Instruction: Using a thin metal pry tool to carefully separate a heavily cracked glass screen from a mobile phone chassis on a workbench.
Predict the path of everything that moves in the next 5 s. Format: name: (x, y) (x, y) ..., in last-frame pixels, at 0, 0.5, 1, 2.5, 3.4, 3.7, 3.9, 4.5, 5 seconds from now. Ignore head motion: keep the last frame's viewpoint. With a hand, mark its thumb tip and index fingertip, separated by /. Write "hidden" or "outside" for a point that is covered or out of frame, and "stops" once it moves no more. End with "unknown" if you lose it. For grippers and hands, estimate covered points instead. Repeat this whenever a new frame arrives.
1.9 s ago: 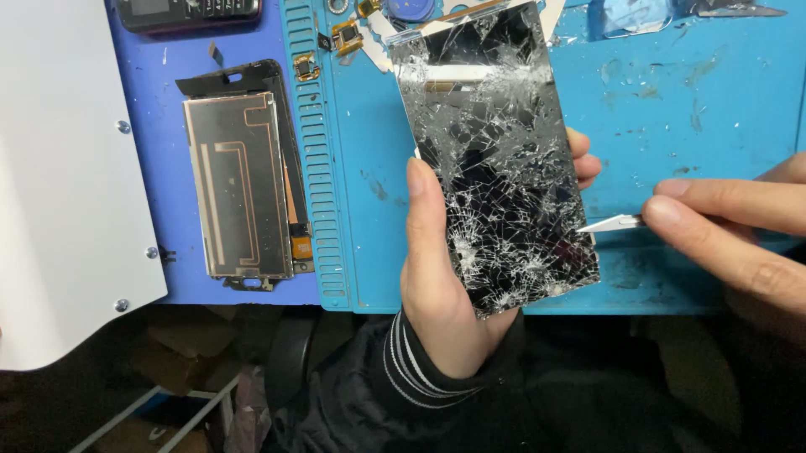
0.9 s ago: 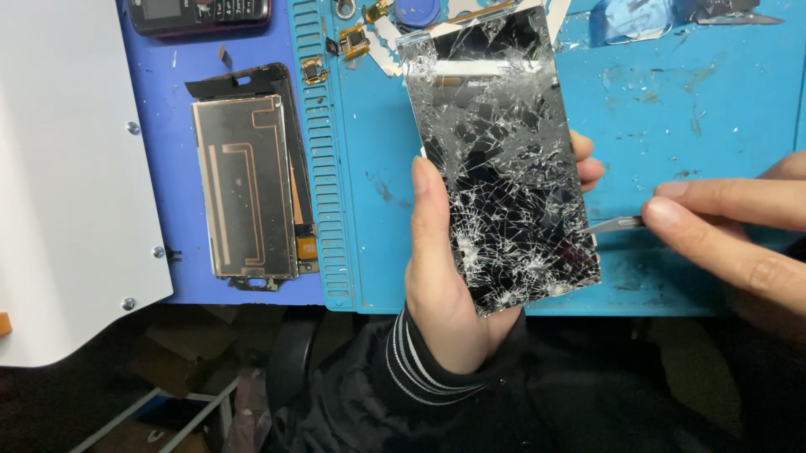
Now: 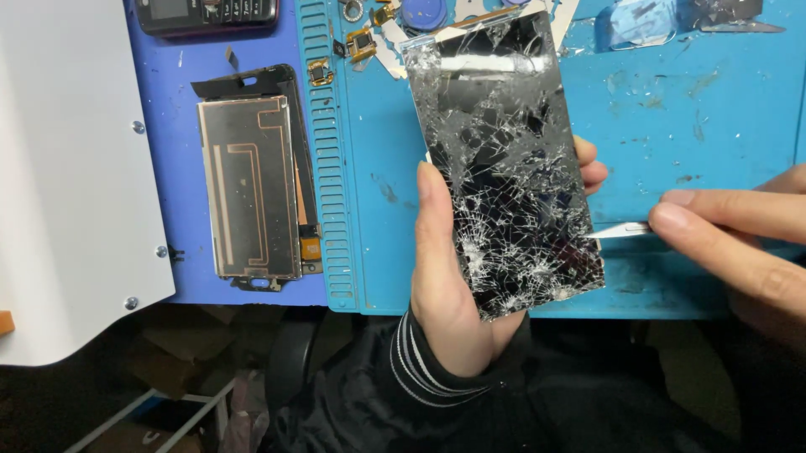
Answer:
thin metal pry blade: (633, 229) (626, 221) (627, 221) (638, 228) (637, 223) (618, 232) (626, 224) (624, 207) (630, 208)
right hand: (725, 262)/(660, 222) (688, 259)/(650, 225) (698, 251)/(653, 222) (732, 283)/(665, 222) (721, 275)/(663, 206) (706, 276)/(636, 221) (713, 274)/(647, 212) (693, 235)/(644, 192) (723, 270)/(652, 198)

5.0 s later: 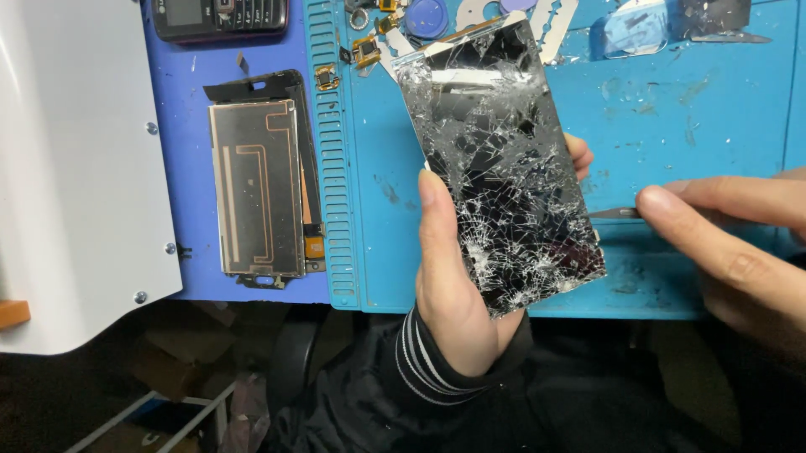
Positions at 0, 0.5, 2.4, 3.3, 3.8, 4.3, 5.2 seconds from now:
cracked phone screen: (500, 166) (503, 165) hidden hidden (514, 169) stops
thin metal pry blade: (625, 213) (619, 216) (632, 227) (622, 246) (616, 239) (625, 220) (611, 212)
right hand: (713, 273)/(645, 202) (714, 274)/(642, 210) (707, 276)/(652, 226) (710, 279)/(649, 211) (711, 273)/(647, 214) (726, 275)/(646, 209) (707, 280)/(636, 214)

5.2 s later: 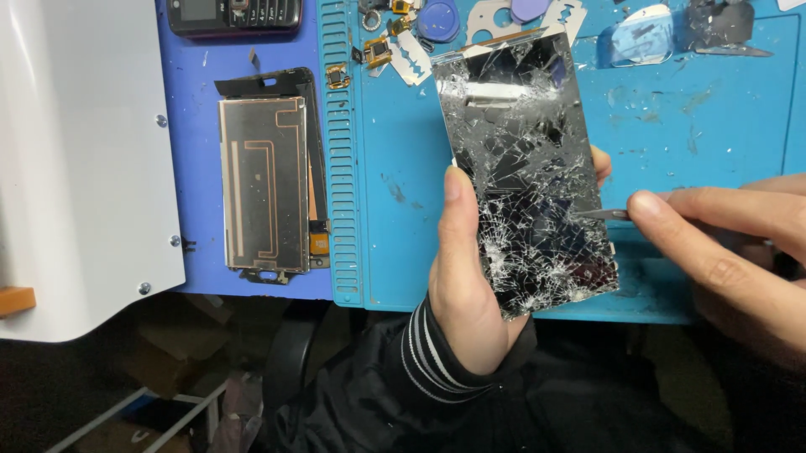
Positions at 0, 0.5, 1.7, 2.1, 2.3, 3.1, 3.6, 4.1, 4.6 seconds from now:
cracked phone screen: (526, 172) (521, 171) (529, 168) (525, 171) (526, 174) (516, 172) (531, 175) (535, 172) (554, 172)
thin metal pry blade: (616, 214) (633, 225) (672, 221) (664, 224) (625, 233) (656, 204) (652, 230) (649, 242) (654, 254)
left hand: (452, 172)/(566, 136) (444, 174)/(557, 138) (452, 162)/(561, 132) (449, 165)/(566, 137) (447, 172)/(569, 144) (433, 168)/(550, 128) (446, 167)/(568, 136) (452, 161)/(566, 131) (465, 157)/(587, 132)
right hand: (707, 283)/(640, 216) (718, 269)/(650, 215) (711, 256)/(700, 198) (727, 267)/(678, 202) (700, 290)/(641, 233) (747, 236)/(680, 200) (700, 235)/(664, 217) (685, 241)/(659, 232) (695, 256)/(662, 245)

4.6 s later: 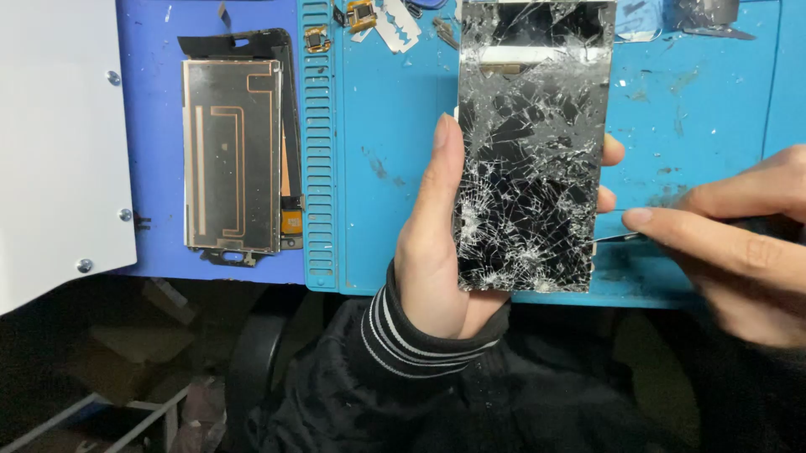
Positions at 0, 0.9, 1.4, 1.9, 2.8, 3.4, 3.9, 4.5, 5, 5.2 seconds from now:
cracked phone screen: (531, 142) (519, 138) (499, 144) (498, 147) (479, 137) (487, 135) (491, 133) (498, 122) (499, 129) (500, 128)
thin metal pry blade: (627, 237) (621, 229) (618, 228) (607, 227) (618, 228) (624, 190) (629, 208) (616, 216) stops
left hand: (441, 123)/(566, 101) (429, 136)/(560, 112) (418, 148)/(551, 115) (415, 149)/(537, 115) (398, 137)/(508, 89) (402, 136)/(517, 88) (407, 132)/(521, 88) (414, 138)/(542, 93) stops
right hand: (667, 240)/(635, 226) (647, 243)/(624, 220) (645, 247)/(623, 223) (636, 247)/(609, 223) (656, 242)/(628, 215) (663, 225)/(641, 194) (659, 225)/(642, 199) (644, 237)/(623, 208) stops

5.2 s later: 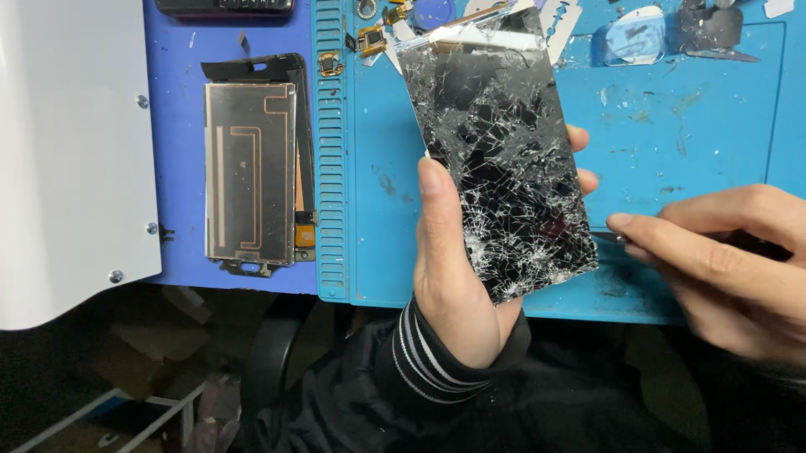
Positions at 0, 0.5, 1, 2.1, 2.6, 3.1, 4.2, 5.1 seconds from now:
cracked phone screen: (500, 152) (507, 154) (516, 154) (501, 158) (503, 157) (499, 155) (503, 155) (513, 158)
thin metal pry blade: (617, 238) (612, 242) (618, 245) (655, 237) (610, 249) (605, 239) (625, 246) (616, 246)
left hand: (423, 165)/(534, 119) (426, 162)/(533, 114) (437, 152)/(548, 121) (422, 146)/(524, 109) (420, 152)/(530, 113) (419, 153)/(523, 114) (421, 149)/(536, 122) (431, 146)/(548, 128)
right hand: (643, 256)/(619, 226) (640, 262)/(613, 237) (646, 264)/(621, 238) (672, 242)/(667, 219) (685, 281)/(631, 243) (695, 276)/(647, 222) (702, 281)/(639, 226) (698, 266)/(635, 237)

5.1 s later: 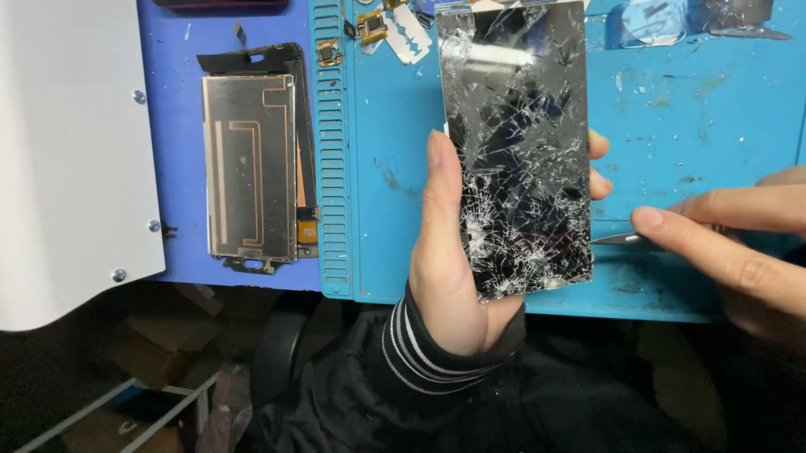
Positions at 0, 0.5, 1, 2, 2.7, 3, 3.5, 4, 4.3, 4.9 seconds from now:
cracked phone screen: (520, 148) (525, 151) (519, 152) (517, 149) (531, 152) (530, 154) (529, 156) (526, 153) (522, 152) (515, 201)
thin metal pry blade: (628, 238) (632, 241) (631, 239) (635, 237) (635, 247) (634, 243) (633, 244) (632, 241) (656, 233) (620, 264)
left hand: (432, 137)/(558, 116) (434, 135)/(564, 116) (434, 137)/(553, 104) (432, 133)/(544, 97) (443, 132)/(562, 105) (444, 132)/(558, 103) (446, 134)/(561, 106) (444, 131)/(557, 103) (435, 134)/(547, 96) (437, 176)/(545, 151)
right hand: (714, 259)/(649, 229) (724, 274)/(647, 227) (724, 270)/(644, 226) (737, 286)/(655, 219) (727, 283)/(643, 227) (719, 265)/(641, 225) (717, 267)/(635, 228) (717, 257)/(638, 228) (735, 253)/(664, 217) (687, 297)/(632, 252)

